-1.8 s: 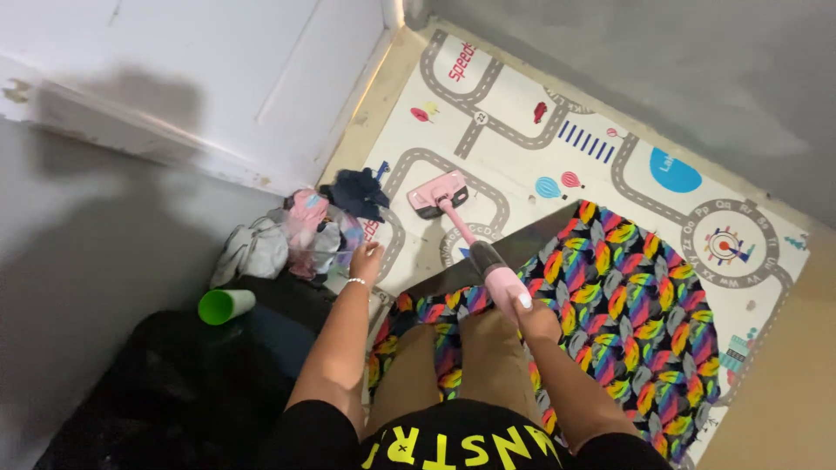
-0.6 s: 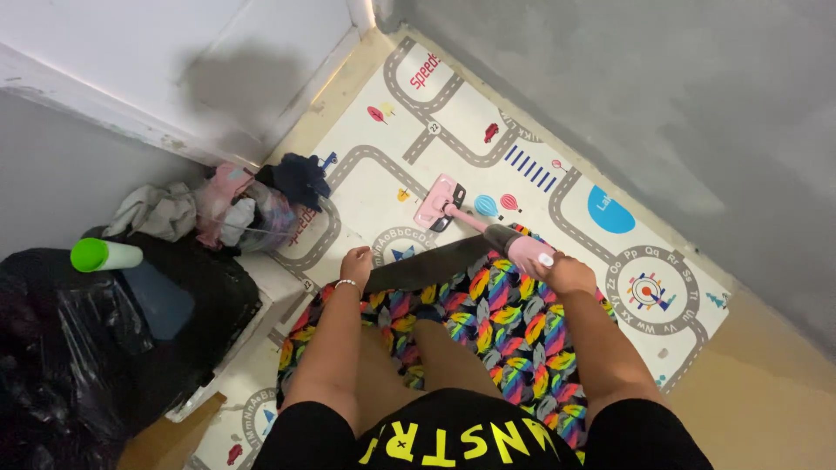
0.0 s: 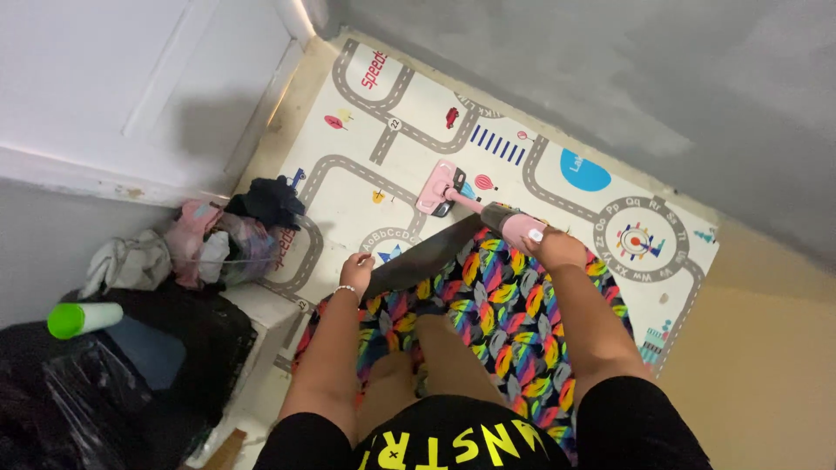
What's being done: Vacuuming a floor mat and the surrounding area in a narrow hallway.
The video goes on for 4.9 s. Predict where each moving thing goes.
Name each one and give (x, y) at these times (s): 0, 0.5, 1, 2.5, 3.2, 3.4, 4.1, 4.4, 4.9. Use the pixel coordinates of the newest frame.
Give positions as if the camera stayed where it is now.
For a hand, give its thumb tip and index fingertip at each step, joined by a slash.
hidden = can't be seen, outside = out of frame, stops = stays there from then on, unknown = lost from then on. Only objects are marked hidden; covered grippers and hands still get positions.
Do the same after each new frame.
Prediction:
pink handheld stick vacuum: (490, 214) (479, 232) (447, 257) (331, 284) (309, 302) (301, 314) (337, 309) (363, 297) (435, 276)
round rainbow feather-print rug: (477, 333) (494, 339) (480, 357) (425, 370) (415, 374) (415, 374) (425, 371) (432, 368) (451, 360)
left hand: (372, 258)/(369, 255) (350, 266)/(345, 262) (324, 290)/(321, 284) (270, 353)/(271, 348) (273, 358)/(272, 354) (274, 359)/(274, 355) (296, 352)/(294, 350) (311, 340)/(308, 337) (340, 315)/(337, 311)
right hand: (525, 240)/(548, 238) (494, 270)/(517, 275) (441, 291)/(455, 305) (356, 324)/(370, 320) (344, 340)/(359, 325) (335, 348)/(351, 333) (398, 330)/(397, 316) (424, 310)/(423, 302) (492, 309)/(489, 294)

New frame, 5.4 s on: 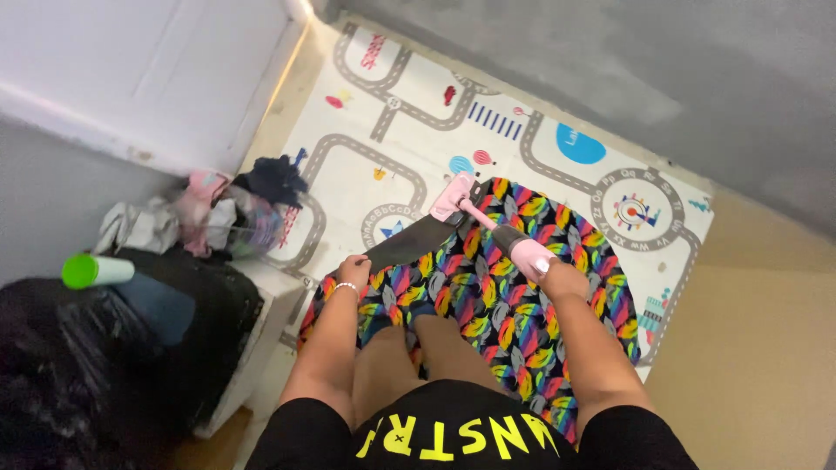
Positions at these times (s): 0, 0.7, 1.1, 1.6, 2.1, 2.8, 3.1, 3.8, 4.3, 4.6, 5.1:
pink handheld stick vacuum: (499, 232) (512, 288) (494, 285) (482, 282) (485, 310) (467, 320) (457, 302) (452, 289) (447, 289) (446, 304) (460, 332)
round rainbow feather-print rug: (483, 313) (493, 332) (491, 331) (488, 331) (494, 335) (480, 329) stops
left hand: (369, 260)/(365, 256) (384, 260)/(381, 257) (375, 261)/(374, 258) (361, 263)/(359, 259) (379, 272)/(376, 268) (393, 315)/(390, 309) (383, 314)/(380, 310) (373, 304)/(369, 301) (379, 305)/(376, 302) (379, 313)/(375, 308) (377, 327)/(372, 322)
right hand: (540, 273)/(553, 266) (514, 341)/(529, 347) (474, 325)/(490, 331) (461, 339)/(476, 336) (480, 387)/(491, 383) (472, 398)/(482, 389) (468, 377)/(477, 368) (463, 363)/(474, 356) (455, 358)/(465, 350) (463, 371)/(472, 359) (491, 389)/(504, 376)

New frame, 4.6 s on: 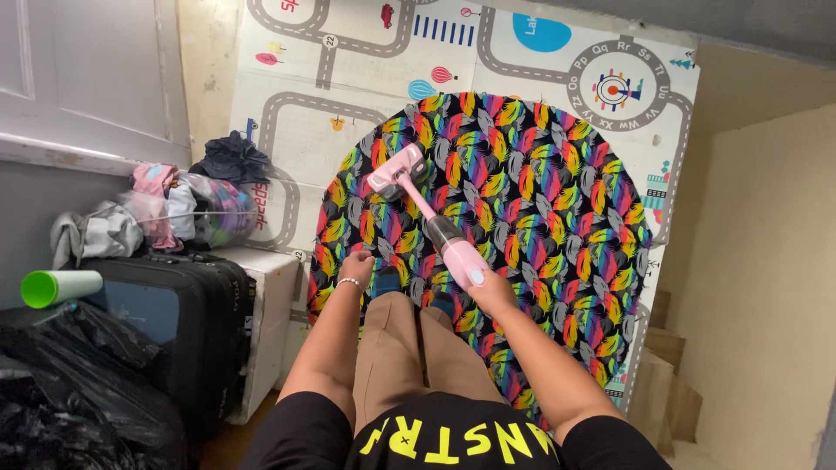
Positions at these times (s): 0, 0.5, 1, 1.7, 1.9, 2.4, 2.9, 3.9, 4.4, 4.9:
pink handheld stick vacuum: (436, 226) (458, 250) (483, 245) (488, 192) (488, 190) (496, 187) (551, 201) (634, 273) (615, 281) (556, 291)
left hand: (372, 257)/(368, 254) (373, 271)/(368, 268) (373, 277)/(368, 273) (377, 265)/(373, 262) (374, 263)/(370, 259) (385, 259)/(381, 256) (407, 247)/(402, 244) (480, 246)/(472, 221) (479, 255)/(474, 236) (452, 261)/(448, 242)
right hand: (472, 288)/(478, 274) (505, 297)/(515, 281) (534, 295)/(541, 277) (492, 249)/(508, 252) (490, 243)/(505, 248) (499, 244)/(513, 243) (551, 261)/(566, 264) (618, 317)/(621, 322) (594, 322)/(595, 333) (535, 339)/(543, 342)

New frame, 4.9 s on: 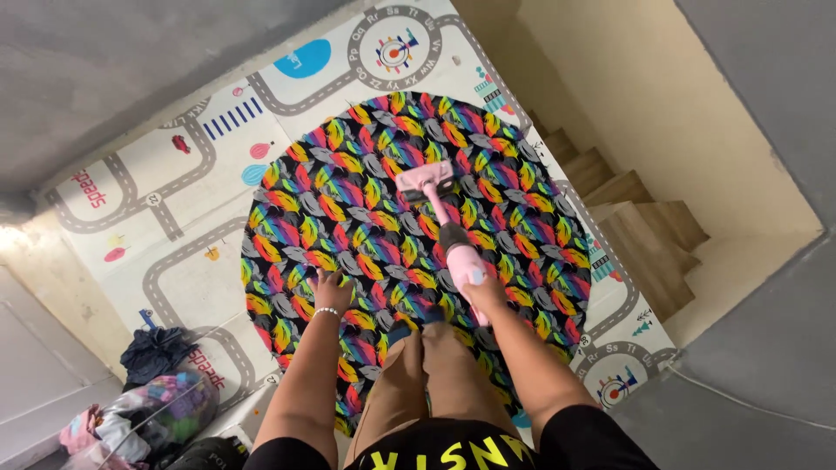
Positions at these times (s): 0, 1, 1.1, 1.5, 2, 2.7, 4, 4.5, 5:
pink handheld stick vacuum: (451, 234) (393, 270) (402, 261) (456, 238) (519, 224) (586, 210) (544, 240) (489, 304) (459, 358)
left hand: (354, 282)/(342, 269) (338, 295)/(329, 290) (342, 306)/(336, 303) (380, 314)/(367, 303) (427, 286)/(403, 278) (463, 277)/(439, 264) (421, 337)/(402, 327) (415, 355)/(398, 345) (392, 425)/(373, 420)
right hand: (465, 283)/(477, 279) (437, 298)/(447, 286) (447, 292)/(457, 277) (506, 266)/(509, 249) (565, 256)/(570, 244) (612, 247)/(620, 243) (574, 279)/(577, 279) (544, 336)/(548, 321) (521, 375)/(521, 359)

